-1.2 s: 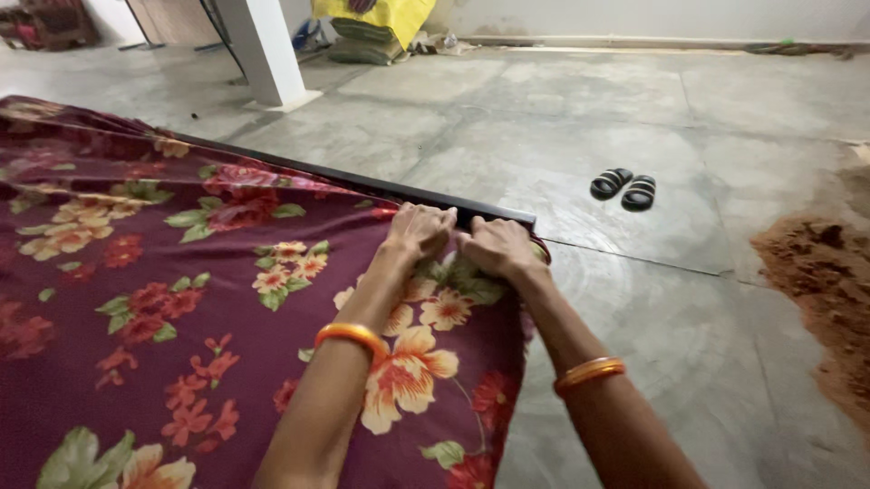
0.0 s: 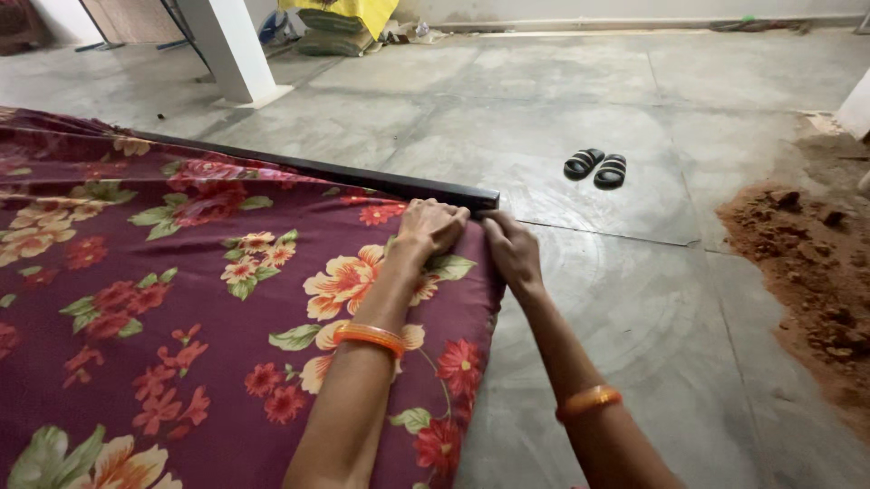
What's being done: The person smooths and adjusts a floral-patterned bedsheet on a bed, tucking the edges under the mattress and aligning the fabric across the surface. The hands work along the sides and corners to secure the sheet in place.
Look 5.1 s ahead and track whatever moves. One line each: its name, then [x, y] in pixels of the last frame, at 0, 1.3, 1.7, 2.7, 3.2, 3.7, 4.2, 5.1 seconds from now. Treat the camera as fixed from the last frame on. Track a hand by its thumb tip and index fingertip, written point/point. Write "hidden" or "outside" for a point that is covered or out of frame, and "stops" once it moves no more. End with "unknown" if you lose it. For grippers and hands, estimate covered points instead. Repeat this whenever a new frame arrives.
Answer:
maroon floral bedsheet: [190, 285] [186, 283] [183, 273] [182, 269] [175, 265] [166, 278] [168, 275] [175, 278]
left hand: [463, 215]/[453, 225] [277, 186]/[281, 180] [271, 181]/[276, 179] [293, 189]/[299, 187] [305, 184]/[298, 196] [311, 204]/[308, 208] [311, 194]/[308, 204] [383, 191]/[371, 205]
right hand: [489, 223]/[488, 220] [343, 204]/[344, 202] [323, 208]/[319, 196] [312, 229]/[327, 195] [318, 215]/[334, 201] [311, 220]/[343, 211] [351, 220]/[362, 202] [496, 232]/[485, 221]

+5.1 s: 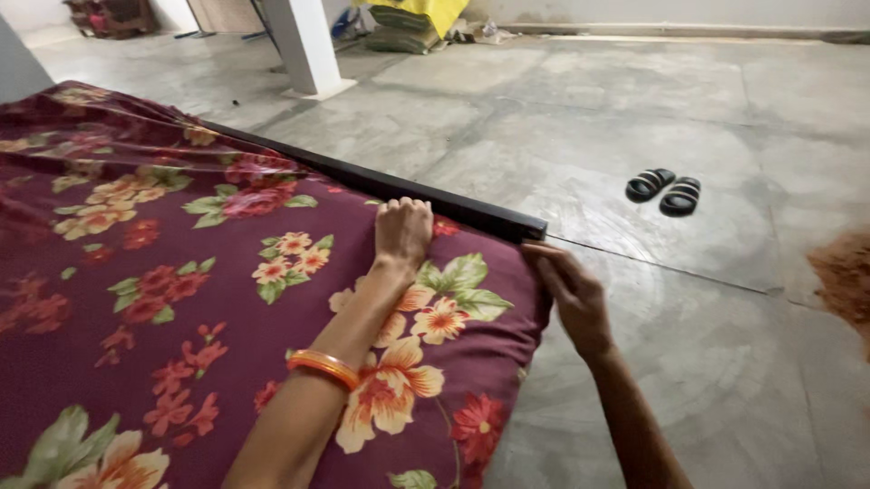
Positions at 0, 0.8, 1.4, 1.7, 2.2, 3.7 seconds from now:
maroon floral bedsheet: [224, 272] [246, 265] [249, 254] [251, 261] [241, 263] [216, 271]
left hand: [432, 202]/[417, 215] [510, 216]/[492, 226] [511, 217]/[496, 226] [512, 219]/[498, 228] [506, 213]/[496, 224] [378, 210]/[363, 194]
right hand: [545, 261]/[534, 248] [607, 261]/[532, 259] [563, 267]/[528, 275] [596, 260]/[537, 276] [548, 241]/[576, 237] [443, 256]/[461, 227]

